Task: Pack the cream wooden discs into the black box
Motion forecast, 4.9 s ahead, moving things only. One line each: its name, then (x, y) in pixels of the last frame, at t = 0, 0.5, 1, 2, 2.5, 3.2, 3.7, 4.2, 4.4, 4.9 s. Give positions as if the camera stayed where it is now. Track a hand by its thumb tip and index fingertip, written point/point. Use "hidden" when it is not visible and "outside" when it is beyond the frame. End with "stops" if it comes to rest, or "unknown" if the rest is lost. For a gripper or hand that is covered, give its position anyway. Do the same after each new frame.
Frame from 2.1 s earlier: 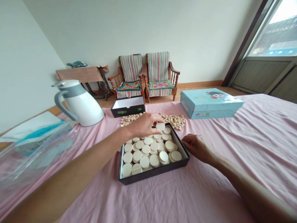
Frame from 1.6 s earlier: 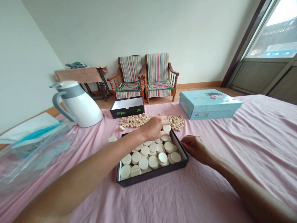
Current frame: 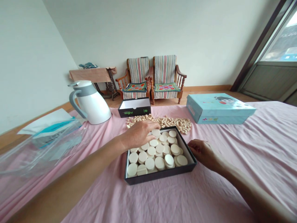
cream wooden disc: (155, 133) (149, 145) (160, 144) (161, 149) hidden hidden hidden hidden hidden hidden
left hand: (156, 138)/(160, 132) (151, 152)/(153, 144) (163, 152)/(165, 144) (167, 145)/(168, 143) (170, 151)/(172, 158) (172, 147)/(177, 156) (169, 151)/(177, 156) (170, 163)/(170, 164) (170, 161)/(174, 163) (120, 129)/(124, 126)

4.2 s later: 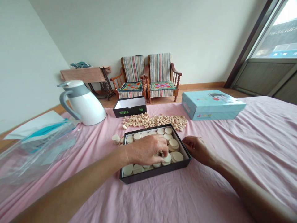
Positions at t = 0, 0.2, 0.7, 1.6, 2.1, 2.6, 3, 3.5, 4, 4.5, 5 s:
small stack of cream wooden discs: (116, 139) (116, 139) (116, 139) (115, 141) (128, 137) (130, 144) (142, 132) (151, 133) (143, 132) (142, 133) hidden
left hand: (165, 160)/(165, 161) (166, 158)/(169, 160) (115, 129)/(119, 126) (117, 144)/(118, 144) (129, 143)/(135, 138) (131, 149)/(137, 148) (145, 139)/(147, 135) (153, 137)/(155, 133) (146, 139)/(149, 132) (147, 139)/(150, 132) (151, 146)/(155, 141)

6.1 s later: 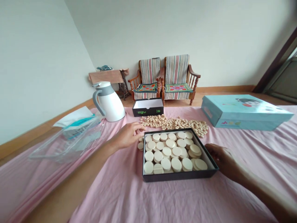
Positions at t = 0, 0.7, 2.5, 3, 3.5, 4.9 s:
cream wooden disc: hidden (140, 139) (139, 139) (150, 138) (148, 138) hidden
left hand: (143, 134)/(147, 132) (141, 144)/(142, 144) (140, 143)/(142, 138) (147, 140)/(152, 139) (148, 140)/(152, 141) (164, 154)/(173, 153)

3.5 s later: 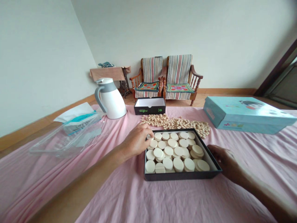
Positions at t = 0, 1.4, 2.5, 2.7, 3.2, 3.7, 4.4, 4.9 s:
left hand: (150, 139)/(154, 139) (167, 153)/(175, 152) (162, 141)/(173, 144) (156, 139)/(163, 145) (158, 142)/(169, 148) (150, 138)/(161, 143) (143, 141)/(156, 146) (156, 147)/(153, 148)

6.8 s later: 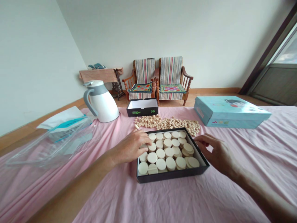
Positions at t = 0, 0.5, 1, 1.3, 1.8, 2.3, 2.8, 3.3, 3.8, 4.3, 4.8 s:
cream wooden disc: hidden (135, 148) (135, 148) (135, 148) (136, 148) (134, 140) (144, 147) (171, 151) (179, 153) stops
left hand: (149, 148)/(154, 148) (135, 141)/(139, 142) (133, 143)/(136, 143) (136, 148)/(139, 149) (135, 151)/(138, 150) (134, 142)/(137, 137) (154, 150)/(158, 145) (171, 156)/(178, 151) (183, 158)/(180, 154) (144, 131)/(146, 132) (138, 139)/(141, 135)
right hand: (198, 143)/(194, 144) (181, 138)/(180, 142) (194, 134)/(190, 135) (188, 138)/(184, 137) (203, 138)/(201, 137) (200, 140)/(198, 142) (199, 141)/(198, 143) (199, 141)/(197, 143) stops

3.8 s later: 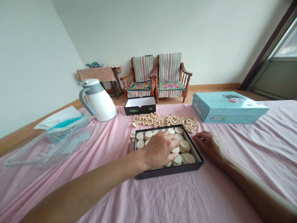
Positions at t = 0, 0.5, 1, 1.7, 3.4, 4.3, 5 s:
black box of discs: (167, 152) (167, 152) (167, 152) (167, 152) (167, 152) (167, 151) (178, 154)
cream wooden disc: (133, 136) (133, 134) (132, 134) (133, 126) hidden hidden hidden
left hand: (178, 155)/(176, 151) (139, 129)/(141, 130) (135, 137)/(138, 133) (134, 127)/(136, 125) (132, 141)/(135, 139) (136, 149)/(136, 139) (143, 146)/(150, 142)
right hand: (195, 138)/(194, 140) (195, 139)/(194, 140) (195, 140)/(195, 141) (195, 139)/(195, 141) (196, 140)/(195, 141) (193, 136)/(192, 140) (201, 144)/(212, 155)

